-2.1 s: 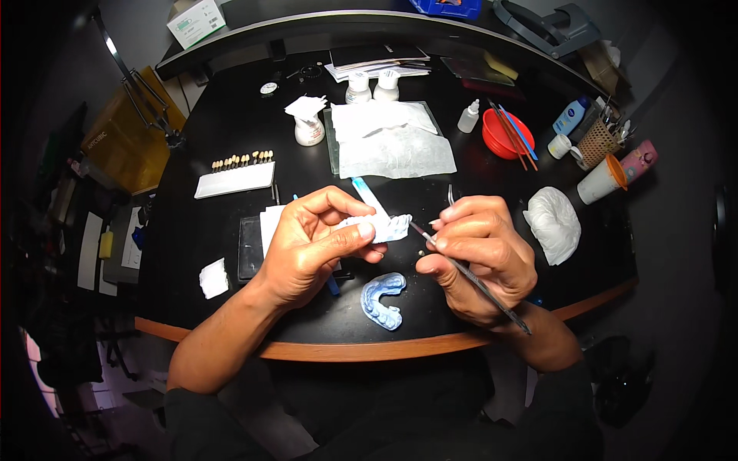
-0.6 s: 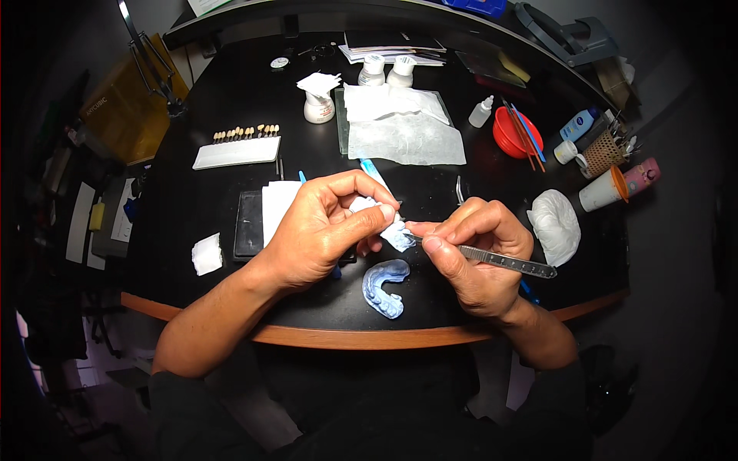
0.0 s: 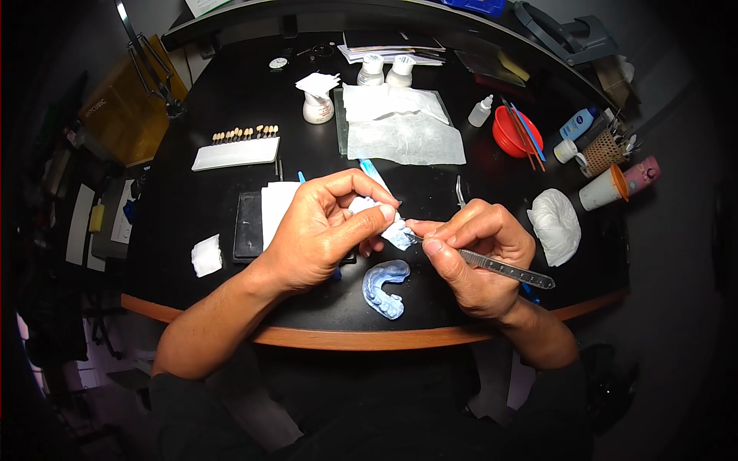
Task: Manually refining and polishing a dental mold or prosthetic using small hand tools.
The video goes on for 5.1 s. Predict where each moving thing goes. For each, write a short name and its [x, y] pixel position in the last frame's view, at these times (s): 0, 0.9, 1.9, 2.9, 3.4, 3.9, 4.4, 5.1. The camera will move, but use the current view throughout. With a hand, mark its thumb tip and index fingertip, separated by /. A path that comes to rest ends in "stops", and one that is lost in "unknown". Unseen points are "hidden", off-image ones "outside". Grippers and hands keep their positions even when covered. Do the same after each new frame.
metal scalpel: [484, 262] [483, 268] [484, 268] [493, 267] [493, 272] [491, 274] [499, 269] [499, 270]
right hand: [429, 242]/[446, 241] [428, 244]/[445, 248] [428, 249]/[447, 247] [442, 244]/[465, 243] [439, 244]/[461, 247] [439, 246]/[463, 253] [441, 247]/[467, 257] [443, 248]/[464, 251]

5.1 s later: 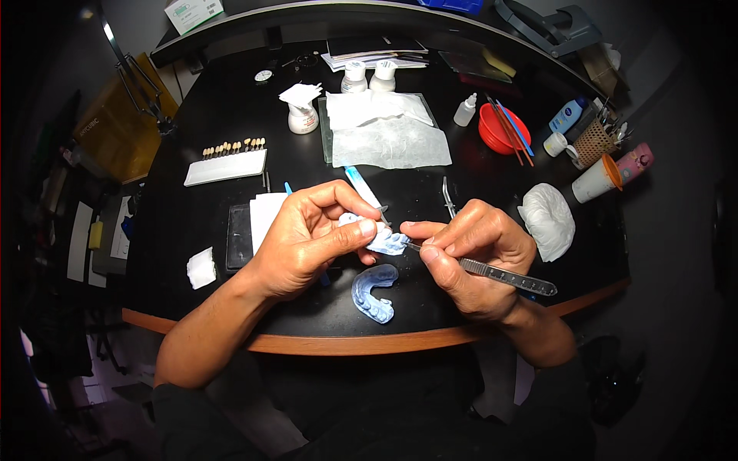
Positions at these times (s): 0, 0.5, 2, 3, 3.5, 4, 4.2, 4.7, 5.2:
metal scalpel: [484, 270] [482, 272] [488, 264] [495, 257] [483, 268] [484, 269] [487, 267] [488, 259] [473, 285]
left hand: [369, 226]/[369, 217] [367, 224]/[368, 216] [370, 236]/[367, 223] [371, 236]/[367, 226] [371, 237]/[364, 225] [369, 237]/[370, 229] [368, 236]/[371, 229] [367, 238]/[371, 231] [375, 243]/[372, 232]
right hand: [426, 250]/[447, 252] [426, 250]/[450, 255] [430, 242]/[451, 247] [437, 242]/[462, 248] [422, 245]/[442, 247] [423, 244]/[443, 249] [425, 245]/[445, 250] [426, 244]/[449, 249] [416, 251]/[434, 258]

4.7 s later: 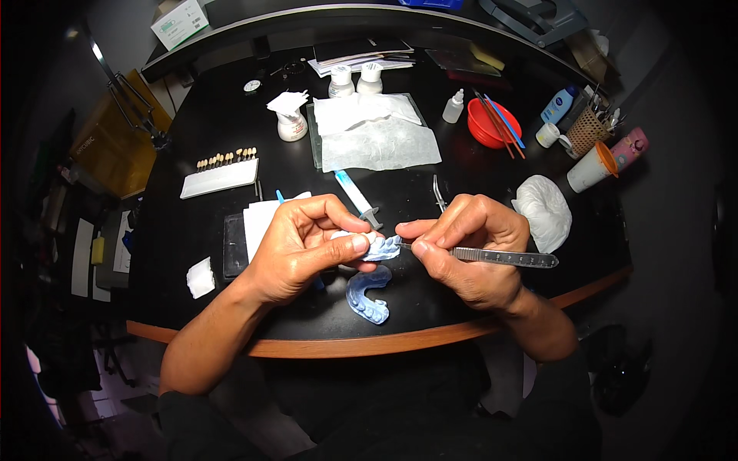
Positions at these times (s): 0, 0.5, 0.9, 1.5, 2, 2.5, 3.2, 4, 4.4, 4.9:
metal scalpel: [480, 255] [465, 282] [465, 282] [470, 276] [478, 265] [465, 281] [474, 276] [473, 276] [466, 277] [465, 278]
right hand: [417, 244]/[440, 247] [407, 251]/[425, 258] [406, 249]/[421, 253] [409, 250]/[426, 256] [412, 249]/[433, 253] [403, 251]/[420, 255] [410, 250]/[431, 257] [413, 248]/[430, 252] [402, 247]/[421, 248] [404, 244]/[424, 250]

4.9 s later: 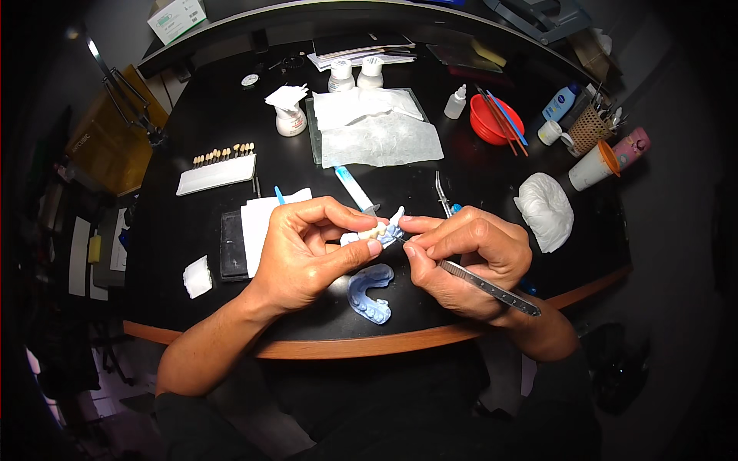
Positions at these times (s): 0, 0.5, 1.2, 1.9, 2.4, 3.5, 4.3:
pale blue dental model with white teeth: [378, 233] [381, 235] [371, 229] [362, 224] [375, 248] [376, 259] [371, 251]
metal scalpel: [472, 278] [479, 277] [492, 246] [476, 207] [473, 209] [464, 265] [487, 208]
blue toothbrush: [457, 209] [457, 209] [463, 215] [468, 219] [430, 216] [433, 259] [475, 220]
left hand: [372, 247]/[369, 229] [367, 248]/[366, 231] [364, 239]/[365, 223] [362, 233]/[366, 212] [377, 265]/[385, 234] [377, 274]/[388, 243] [363, 271]/[369, 236]
right hand: [409, 243]/[430, 249] [416, 246]/[436, 251] [440, 218]/[455, 223] [477, 223]/[483, 213] [441, 235]/[455, 226] [463, 256]/[449, 253] [489, 226]/[492, 218]

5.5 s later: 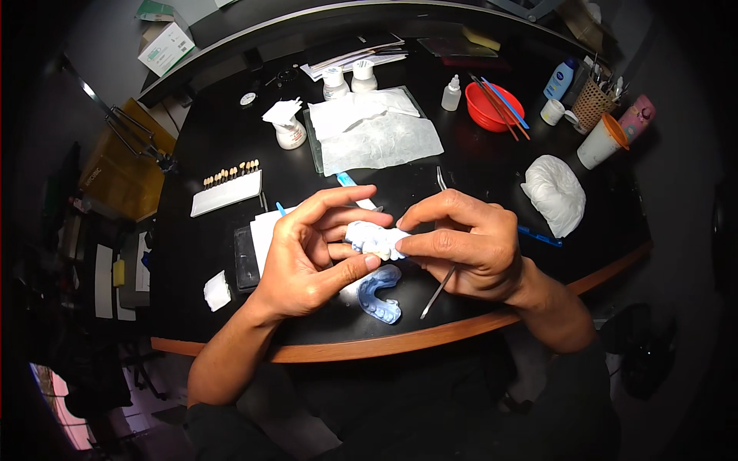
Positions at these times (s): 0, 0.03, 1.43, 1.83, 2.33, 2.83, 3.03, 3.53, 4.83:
pale blue dental model with white teeth: [376, 240] [376, 239] [361, 234] [367, 240] [369, 242] stops
metal scalpel: [445, 280] [444, 280] [457, 245] [462, 260] [468, 258] [471, 262] stops
left hand: [376, 253]/[377, 204] [375, 256]/[378, 206] [369, 253]/[373, 211] [371, 260]/[373, 218] [371, 262]/[376, 222] stops
right hand: [409, 250]/[405, 244] [411, 247]/[404, 244] [416, 238]/[422, 221] [415, 244]/[426, 235] [418, 239]/[432, 235] [424, 239]/[431, 241] stops

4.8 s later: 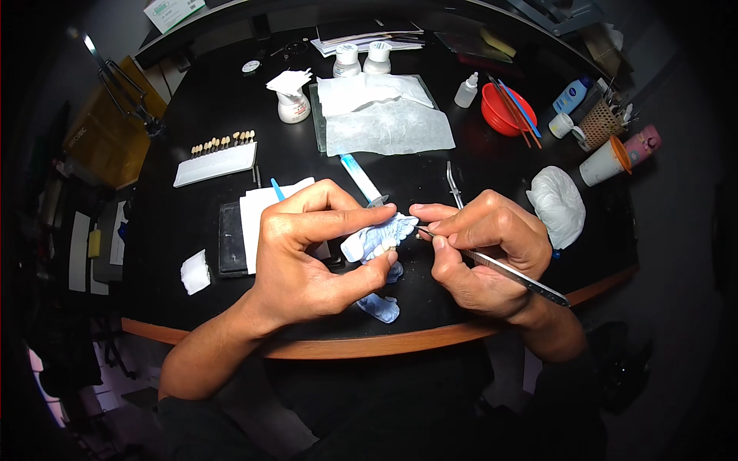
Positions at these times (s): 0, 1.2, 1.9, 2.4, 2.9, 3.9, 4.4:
pale blue dental model with white teeth: [378, 237] [385, 245] [386, 251] [386, 254] [386, 253] [381, 250] [380, 249]
metal scalpel: [494, 265] [476, 291] [472, 295] [476, 290] [476, 292] [480, 287] [482, 288]
left hand: [381, 259]/[390, 211] [398, 266]/[399, 181] [393, 268]/[402, 187] [393, 270]/[402, 187] [395, 271]/[404, 185] [381, 274]/[397, 224] [379, 273]/[397, 223]
right hand: [437, 238]/[452, 242] [417, 265]/[429, 262] [410, 264]/[429, 270] [414, 267]/[434, 270] [413, 269]/[434, 272] [422, 269]/[437, 268] [424, 268]/[442, 271]

